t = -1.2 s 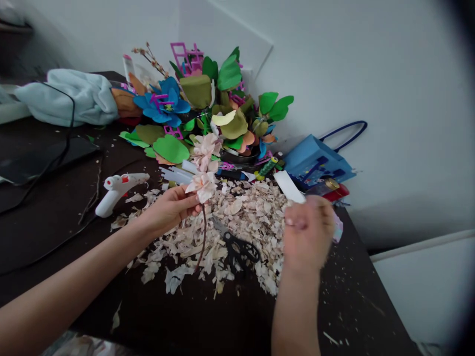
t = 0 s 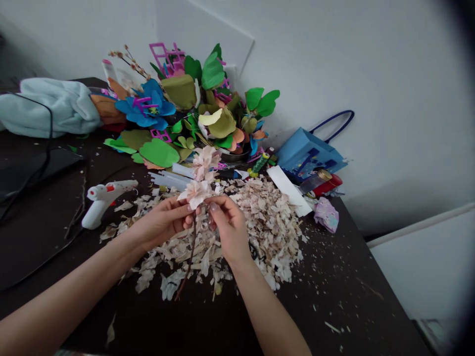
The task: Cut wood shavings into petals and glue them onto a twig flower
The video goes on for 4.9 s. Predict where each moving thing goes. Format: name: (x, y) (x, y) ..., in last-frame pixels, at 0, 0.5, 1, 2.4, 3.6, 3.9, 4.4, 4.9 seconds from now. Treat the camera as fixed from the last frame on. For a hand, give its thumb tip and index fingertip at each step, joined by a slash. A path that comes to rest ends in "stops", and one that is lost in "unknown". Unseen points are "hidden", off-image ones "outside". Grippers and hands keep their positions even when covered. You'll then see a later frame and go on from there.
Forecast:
left hand: (198, 209)/(197, 208) (197, 208)/(194, 206) (198, 211)/(199, 210) (201, 209)/(194, 209) (195, 201)/(193, 201) stops
right hand: (212, 204)/(206, 205) (212, 205)/(203, 203) (212, 205)/(204, 203) (201, 210)/(204, 211) (217, 200)/(205, 206) (223, 197)/(210, 204) (230, 194)/(229, 215) (231, 194)/(231, 205)

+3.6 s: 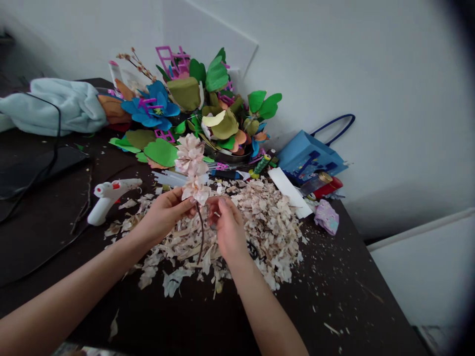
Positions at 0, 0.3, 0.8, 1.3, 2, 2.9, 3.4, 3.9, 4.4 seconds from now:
twig with pale wood-shaving flowers: (195, 187) (194, 185) (195, 187) (195, 187) (196, 187) (203, 193) stops
left hand: (199, 199)/(196, 200) (198, 198)/(195, 199) (198, 199)/(194, 200) (200, 200)/(194, 200) (200, 199)/(196, 200) (206, 205)/(203, 206) (207, 208)/(205, 208) stops
right hand: (221, 199)/(209, 204) (226, 196)/(214, 203) (233, 193)/(231, 214) (234, 193)/(234, 204) (218, 199)/(219, 205) (210, 204)/(211, 207) (208, 206)/(209, 207) stops

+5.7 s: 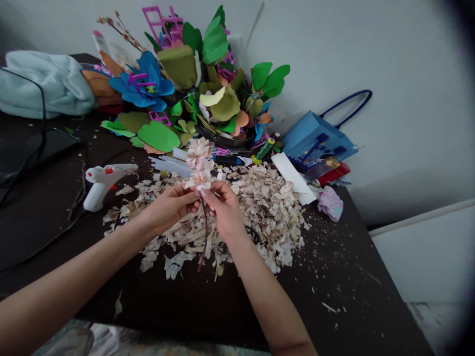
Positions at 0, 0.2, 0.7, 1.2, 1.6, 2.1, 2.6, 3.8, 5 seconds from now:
twig with pale wood-shaving flowers: (201, 178) (198, 176) (195, 171) (202, 177) (204, 179) (197, 173) (196, 176) (203, 192) (199, 180)
left hand: (205, 194)/(203, 194) (201, 191)/(198, 190) (196, 188)/(194, 183) (200, 193)/(199, 189) (201, 196)/(200, 192) (196, 192)/(192, 189) (195, 195)/(192, 192) (200, 203)/(195, 209) (202, 196)/(196, 195)
right hand: (203, 191)/(208, 193) (225, 179)/(213, 189) (228, 179)/(227, 184) (214, 186)/(206, 189) (213, 186)/(208, 190) (224, 181)/(232, 190) (231, 181)/(227, 193) (256, 183)/(256, 192) (233, 185)/(234, 197)

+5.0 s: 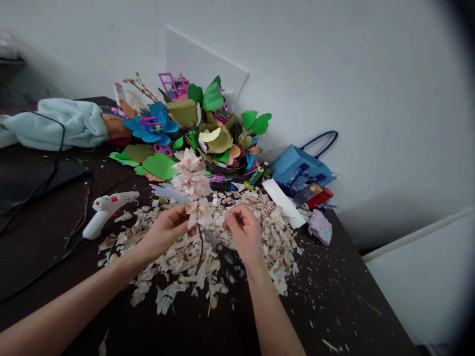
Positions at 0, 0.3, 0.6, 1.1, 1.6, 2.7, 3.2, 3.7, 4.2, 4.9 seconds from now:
twig with pale wood-shaving flowers: (197, 208) (197, 206) (201, 210) (201, 211) (195, 206) (186, 202) (187, 203) (185, 207) (183, 211) (182, 200)
left hand: (200, 222)/(195, 221) (198, 217)/(194, 219) (204, 223)/(198, 225) (206, 227)/(200, 227) (201, 219)/(195, 219) (192, 212)/(189, 217) (192, 211)/(190, 218) (191, 218)/(188, 220) (194, 223)/(184, 227) (187, 214)/(182, 212)
right hand: (227, 212)/(228, 223) (207, 223)/(218, 202) (203, 224)/(214, 203) (204, 223)/(213, 205) (218, 212)/(215, 214) (193, 232)/(192, 241) (192, 233)/(193, 241) (198, 236)/(193, 241) (201, 241)/(191, 240) (220, 225)/(200, 231)

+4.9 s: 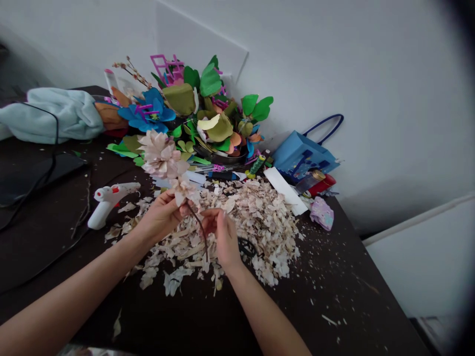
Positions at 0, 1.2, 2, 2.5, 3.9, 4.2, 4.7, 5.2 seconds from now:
twig with pale wood-shaving flowers: (183, 188) (186, 185) (183, 186) hidden (175, 179) stops
white hot glue gun: (109, 199) (109, 199) (109, 199) (109, 199) hidden (207, 212) (207, 209) (207, 208)
right hand: (222, 211)/(202, 218) (227, 202)/(224, 213) (204, 220)/(203, 229) (91, 227)/(107, 220) unknown

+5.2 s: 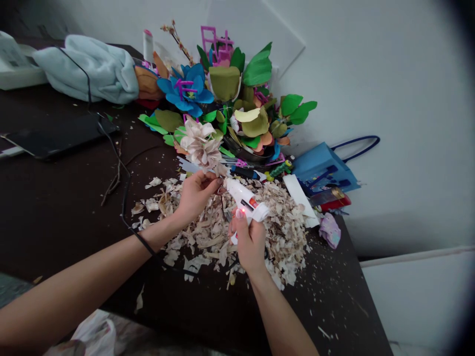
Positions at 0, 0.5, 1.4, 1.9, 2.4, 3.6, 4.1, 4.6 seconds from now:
white hot glue gun: (244, 205) (245, 205) (247, 205) (247, 206) (247, 206) (253, 211) (262, 221) (265, 228)
right hand: (238, 210)/(232, 219) (238, 211)/(232, 217) (240, 211)/(234, 219) (240, 212)/(234, 221) (239, 212)/(233, 221) (247, 217)/(240, 230) (257, 227)/(245, 234) (259, 234)/(247, 238)

